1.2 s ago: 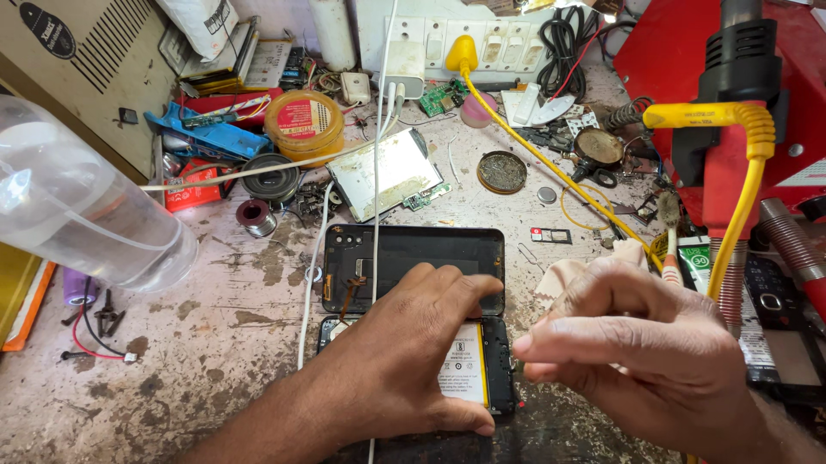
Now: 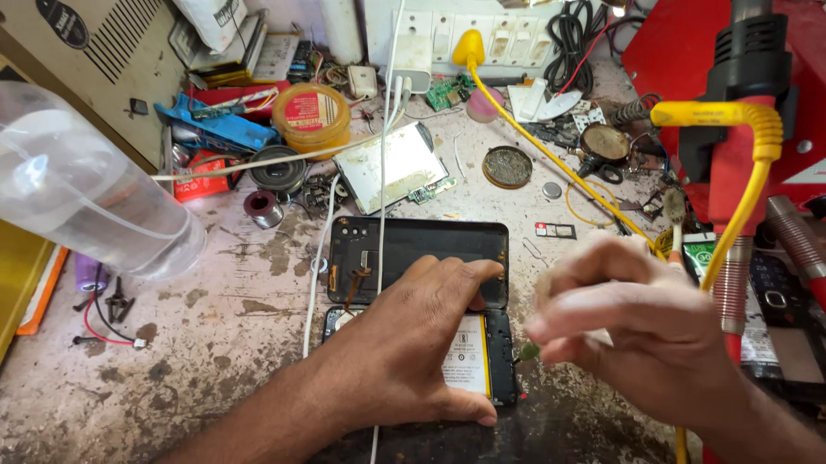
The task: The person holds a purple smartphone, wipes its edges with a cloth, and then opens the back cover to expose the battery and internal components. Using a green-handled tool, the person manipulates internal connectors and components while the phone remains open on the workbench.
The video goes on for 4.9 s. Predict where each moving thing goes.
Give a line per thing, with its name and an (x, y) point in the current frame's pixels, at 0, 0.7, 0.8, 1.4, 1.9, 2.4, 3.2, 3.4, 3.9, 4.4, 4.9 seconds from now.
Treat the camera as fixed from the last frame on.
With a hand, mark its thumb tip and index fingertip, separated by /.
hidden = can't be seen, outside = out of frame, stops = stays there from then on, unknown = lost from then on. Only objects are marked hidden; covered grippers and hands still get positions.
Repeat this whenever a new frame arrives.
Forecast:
green-handled screwdriver: (530, 349) (535, 344) (537, 342) (550, 328) (560, 316) (533, 339) (532, 370) (532, 380) (527, 352) (533, 331) (538, 330)
left hand: (489, 423)/(497, 271) (493, 426)/(499, 282) (489, 424)/(496, 274) (490, 424)/(497, 274) (491, 426)/(499, 273) (487, 425)/(496, 272) (489, 421)/(494, 273) (486, 404)/(506, 279) (500, 400)/(500, 377) (505, 386)/(488, 290) (514, 385)/(520, 265)
right hand: (539, 354)/(532, 320) (559, 359)/(534, 330) (539, 362)/(527, 333) (555, 349)/(522, 314) (557, 347)/(541, 284) (523, 365)/(504, 318) (552, 398)/(505, 389) (547, 423)/(496, 435) (517, 425)/(499, 398) (508, 388)/(481, 359) (530, 428)/(499, 370)

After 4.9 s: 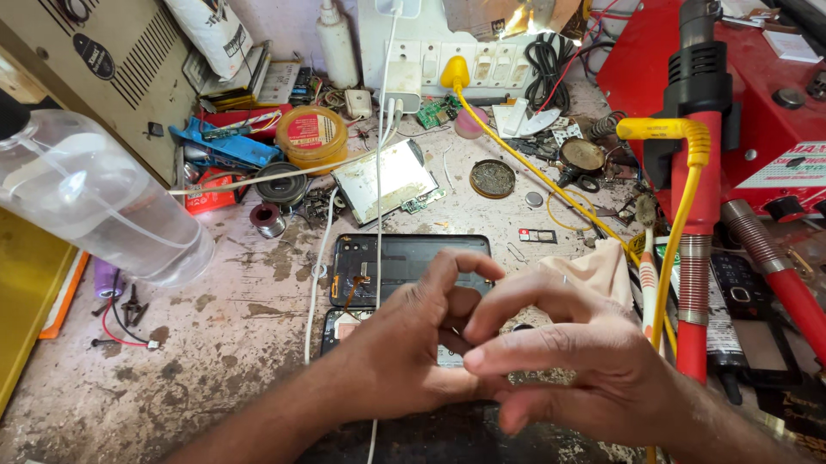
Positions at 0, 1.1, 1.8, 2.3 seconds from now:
green-handled screwdriver: (523, 329) hidden (551, 329) (531, 345)
left hand: (504, 384)/(507, 270) (460, 406)/(457, 368) (473, 403)/(459, 400) (478, 375)/(479, 352)
right hand: (518, 423)/(486, 366) (513, 408)/(496, 393) (586, 306)/(557, 277) (514, 374)/(515, 351)

